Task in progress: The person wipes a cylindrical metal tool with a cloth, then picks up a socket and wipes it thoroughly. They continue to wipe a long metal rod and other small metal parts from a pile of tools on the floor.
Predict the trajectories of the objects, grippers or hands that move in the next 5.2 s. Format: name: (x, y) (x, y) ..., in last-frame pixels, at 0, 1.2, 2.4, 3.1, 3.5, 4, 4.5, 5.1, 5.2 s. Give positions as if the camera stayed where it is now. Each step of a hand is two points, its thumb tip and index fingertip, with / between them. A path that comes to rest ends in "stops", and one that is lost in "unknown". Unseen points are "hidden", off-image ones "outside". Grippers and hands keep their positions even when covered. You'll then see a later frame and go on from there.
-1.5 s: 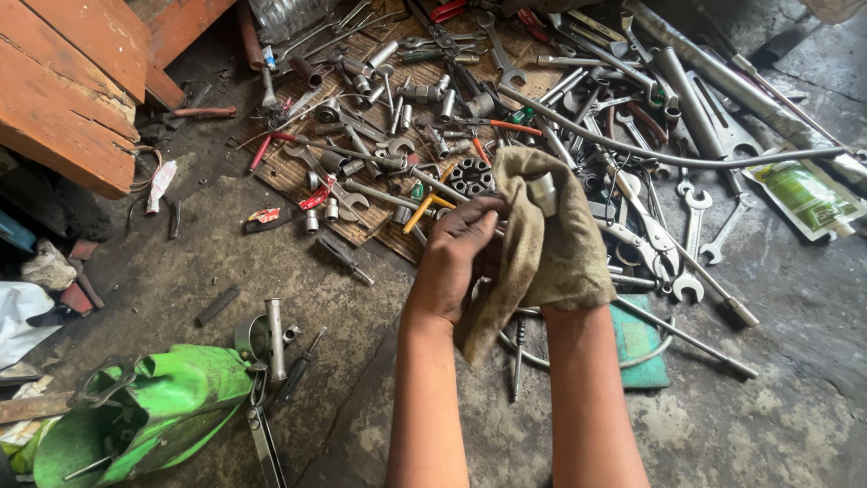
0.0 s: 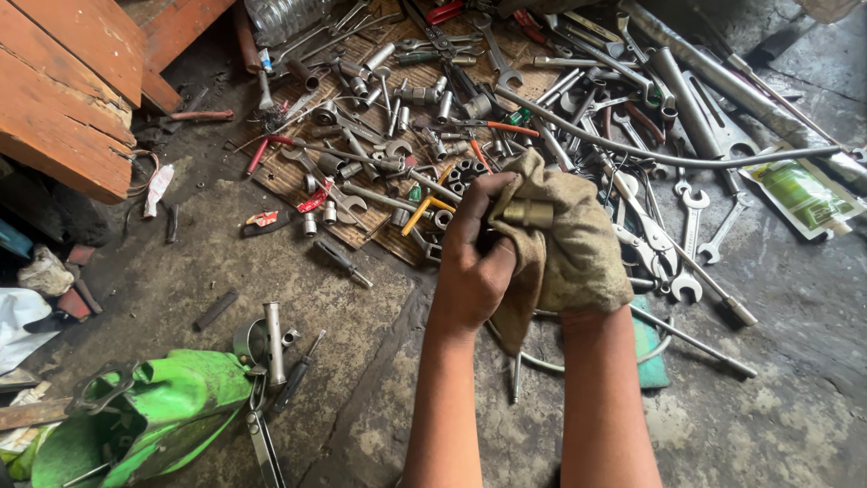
dirty olive cloth: (562, 251) (555, 265) (549, 256) (535, 259) (540, 249) (522, 258) (531, 258) (543, 250) (544, 250)
steel hex socket: (528, 213) hidden hidden hidden hidden (490, 206) (489, 207) (478, 227) (475, 220)
left hand: (508, 237)/(520, 183) (492, 256)/(514, 224) (481, 263)/(515, 223) (504, 237)/(527, 209) (492, 228)/(517, 211) (449, 224)/(463, 168) (431, 211)/(461, 170) (428, 211)/(467, 179) (419, 193)/(461, 174)
right hand: (543, 183)/(527, 175) (508, 216)/(515, 191) (491, 280)/(479, 236) (475, 255)/(483, 214) (516, 187)/(533, 193) (533, 183)/(509, 183) (512, 215)/(501, 181) (484, 219)/(487, 203) (497, 189)/(492, 204)

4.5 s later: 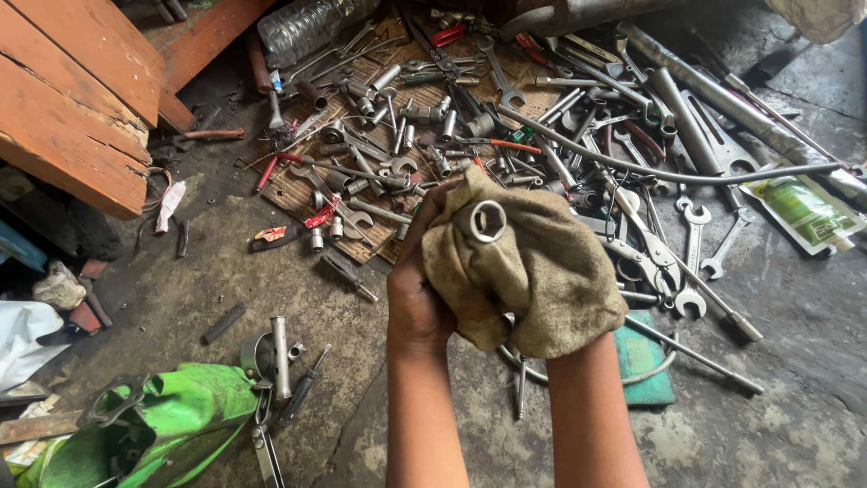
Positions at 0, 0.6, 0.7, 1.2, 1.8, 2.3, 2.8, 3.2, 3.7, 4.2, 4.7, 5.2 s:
dirty olive cloth: (528, 271) (540, 263) (541, 263) (509, 266) (482, 278) (507, 274) (498, 266) (515, 255) (543, 218) (552, 189) (504, 217) (491, 226)
steel hex socket: (486, 221) (476, 241) (473, 234) (464, 232) hidden hidden (484, 223) (498, 223) (511, 184) (535, 114) (533, 172) (521, 183)
left hand: (430, 225)/(460, 186) (428, 225)/(465, 195) (418, 208)/(459, 189) (432, 224)/(452, 240) (438, 243)/(451, 209) (495, 212)/(492, 209) (452, 208)/(479, 220) (474, 212)/(478, 169) (492, 185)/(499, 171) (498, 162)/(521, 143) (422, 194)/(393, 185) (364, 205)/(436, 173)
right hand: (508, 229)/(498, 196) (482, 233)/(484, 218) (494, 205)/(489, 218) (472, 236)/(467, 228) (522, 271)/(469, 240) (566, 278)/(498, 243) (486, 259)/(476, 230) (519, 248)/(506, 237) (627, 188)/(541, 163) (642, 148)/(556, 117) (625, 191)/(534, 144) (591, 195)/(521, 164)

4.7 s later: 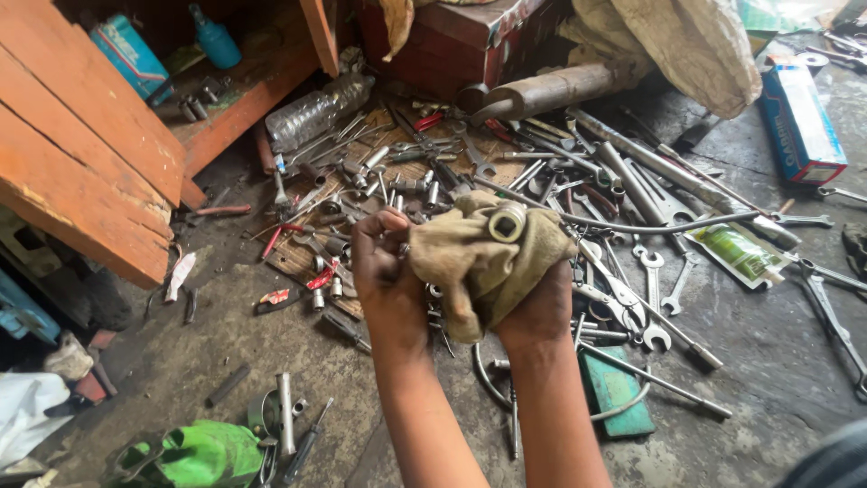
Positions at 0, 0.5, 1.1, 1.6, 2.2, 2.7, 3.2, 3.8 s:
dirty olive cloth: (488, 258) (478, 266) (521, 245) (532, 220) (481, 129) (498, 155) (498, 148) (529, 198)
left hand: (424, 243)/(403, 236) (380, 253)/(434, 227) (475, 246)/(479, 231) (489, 230)/(482, 206) (434, 114)/(411, 125) (477, 216)/(467, 169) (460, 206)/(469, 148) (452, 210)/(502, 187)
right hand: (575, 235)/(506, 204) (552, 239)/(499, 219) (539, 234)/(521, 224) (531, 217)/(532, 190) (469, 165)/(468, 164) (494, 142)/(486, 143) (496, 140)/(485, 135) (509, 143)/(495, 150)

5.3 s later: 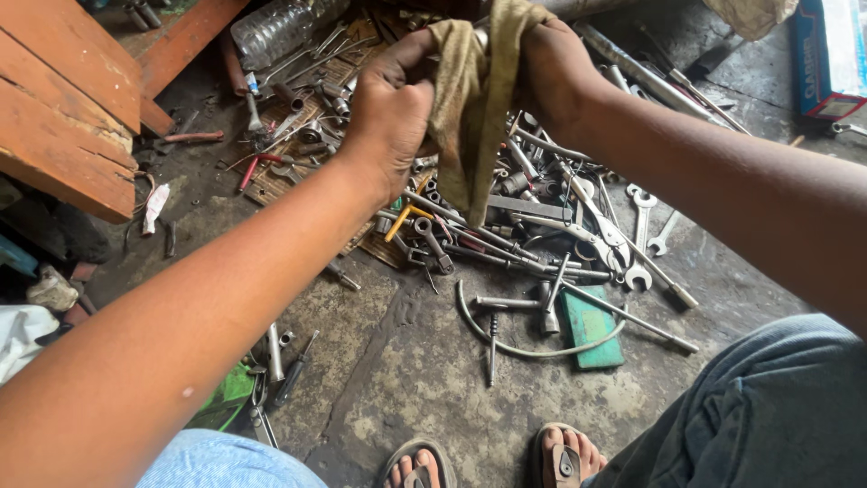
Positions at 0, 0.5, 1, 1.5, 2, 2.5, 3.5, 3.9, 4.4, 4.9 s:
dirty olive cloth: (474, 95) (489, 124) (485, 132) (472, 94) (479, 91) (469, 104) (457, 87) (471, 117) (469, 102) (447, 96)
steel hex socket: (480, 38) hidden hidden hidden (462, 62) (457, 60) hidden hidden hidden hidden
left hand: (443, 83)/(464, 48) (455, 98)/(464, 75) (458, 115)/(451, 100) (430, 91)/(453, 74) (422, 91)/(453, 73) (411, 77)/(447, 49) (405, 39)/(423, 58) (442, 50)/(452, 83) unknown
right hand: (508, 26)/(484, 29) (497, 51)/(474, 59) (481, 81)/(463, 80) (479, 52)/(468, 43) (493, 66)/(479, 55) (474, 48)/(468, 54) (458, 55)/(444, 67) (491, 77)/(499, 79) (504, 96)/(514, 88) unknown

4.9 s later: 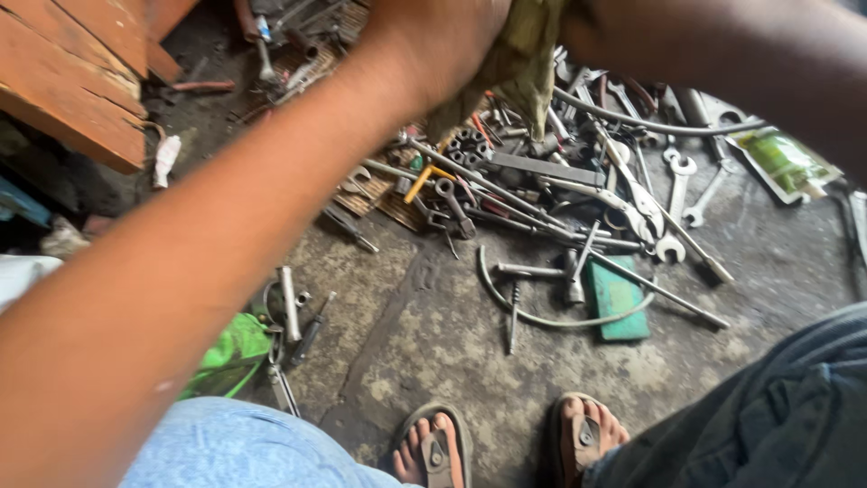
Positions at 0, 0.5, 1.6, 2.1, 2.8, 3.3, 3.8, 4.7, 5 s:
dirty olive cloth: (490, 25) (464, 15) outside outside outside outside (440, 103) (466, 145) (495, 130)
steel hex socket: hidden outside (550, 64) (382, 300) (328, 334) (324, 339) stops

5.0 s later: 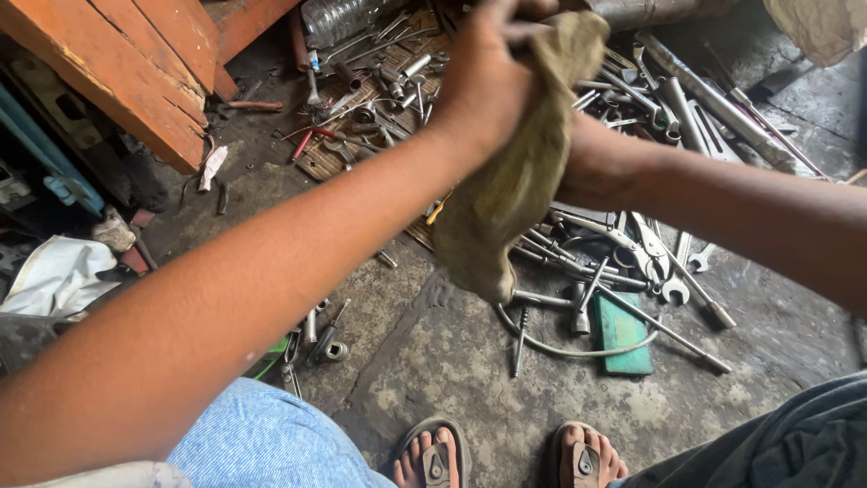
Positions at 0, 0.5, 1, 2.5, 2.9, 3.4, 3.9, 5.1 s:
dirty olive cloth: (522, 163) (496, 137) (628, 78) (646, 151) (588, 132) (578, 129) (584, 132) (603, 91)
short dark tool with metal tip: (386, 259) (386, 259) (386, 259) (483, 115) (489, 121) (491, 113) (487, 145) (497, 82)
left hand: (565, 46)/(549, 13) (604, 192)/(777, 132) (329, 269)/(342, 254) (495, 123)/(471, 109) (507, 127)/(481, 115) (507, 130)/(484, 106) (463, 145)/(479, 124) (473, 101)/(472, 81)
right hand: (508, 138)/(492, 146) (517, 166)/(501, 171) (587, 98)/(560, 101) (600, 183)/(585, 169) (533, 116)/(513, 113) (525, 105)/(520, 92) (532, 125)/(536, 112) (564, 92)/(543, 81)

